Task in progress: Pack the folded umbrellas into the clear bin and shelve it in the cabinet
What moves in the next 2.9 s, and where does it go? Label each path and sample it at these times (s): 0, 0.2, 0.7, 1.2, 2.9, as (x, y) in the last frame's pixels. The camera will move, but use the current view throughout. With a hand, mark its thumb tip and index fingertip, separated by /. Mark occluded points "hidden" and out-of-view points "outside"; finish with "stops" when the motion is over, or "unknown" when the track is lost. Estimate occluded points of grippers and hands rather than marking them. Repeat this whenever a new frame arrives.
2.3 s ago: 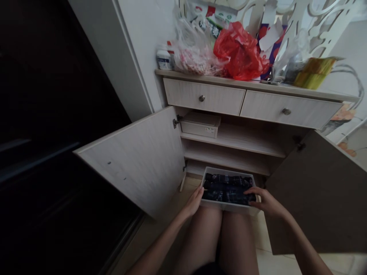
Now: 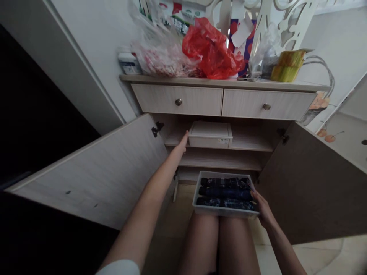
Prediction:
clear plastic bin: (226, 195) (243, 181) (255, 155) (239, 161) hidden
white box sleeve: (206, 134) (210, 135) (195, 146) (190, 151) (218, 141)
dark patterned folded umbrella: (225, 183) (245, 170) (258, 147) (239, 150) hidden
navy folded umbrella: (225, 193) (243, 179) (255, 154) (239, 158) hidden
dark plaid folded umbrella: (225, 203) (241, 187) (253, 160) (238, 165) hidden
right hand: (252, 192)/(248, 188) (270, 187)/(266, 182) (278, 163)/(277, 159) (261, 158)/(259, 156) (248, 134)/(234, 135)

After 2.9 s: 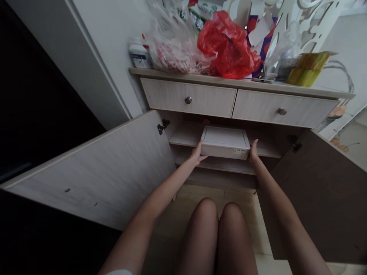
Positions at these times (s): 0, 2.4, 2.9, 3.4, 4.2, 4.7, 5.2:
white box sleeve: (225, 143) (227, 129) (227, 129) (227, 129) hidden hidden hidden
light wood cabinet door: (106, 172) (106, 172) (106, 172) (142, 181) (191, 156) (192, 152) (192, 150)
light wood cabinet door: (318, 199) (318, 199) (318, 199) (301, 197) (264, 163) (266, 158) (265, 156)
left hand: (201, 139)/(202, 144) (184, 158)/(187, 161) (70, 195)/(82, 192) (115, 202)/(119, 199) (219, 155)/(220, 157) (222, 148)/(222, 148) (222, 144)/(223, 144)
right hand: (258, 138)/(242, 138) (269, 169)/(272, 163) unknown

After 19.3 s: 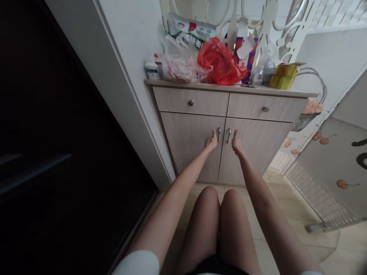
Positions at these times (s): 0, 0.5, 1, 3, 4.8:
clear plastic bin: hidden hidden hidden (229, 128) (223, 183)
light wood cabinet door: (193, 147) (193, 147) (191, 155) (133, 162) (133, 162)
light wood cabinet door: (255, 151) (254, 151) (258, 158) (299, 176) (299, 176)
left hand: (214, 130)/(218, 143) (220, 136)/(220, 137) (210, 152)/(211, 154) (216, 131)/(218, 133) (200, 184)/(201, 181)

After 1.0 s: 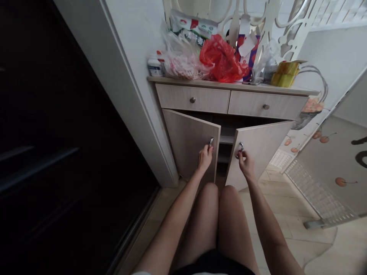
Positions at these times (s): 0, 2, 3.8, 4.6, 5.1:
clear plastic bin: hidden (230, 126) (223, 180) stops
light wood cabinet door: (192, 150) (137, 157) stops
light wood cabinet door: (258, 154) (298, 172) stops
dark patterned folded umbrella: hidden hidden (252, 131) (227, 171) (225, 172)
left hand: (211, 148)/(212, 150) (217, 129)/(219, 130) (201, 179)/(202, 177) stops
right hand: (240, 153)/(238, 155) (243, 130)/(242, 131) (246, 136)/(249, 135) (240, 172)/(237, 168) unknown

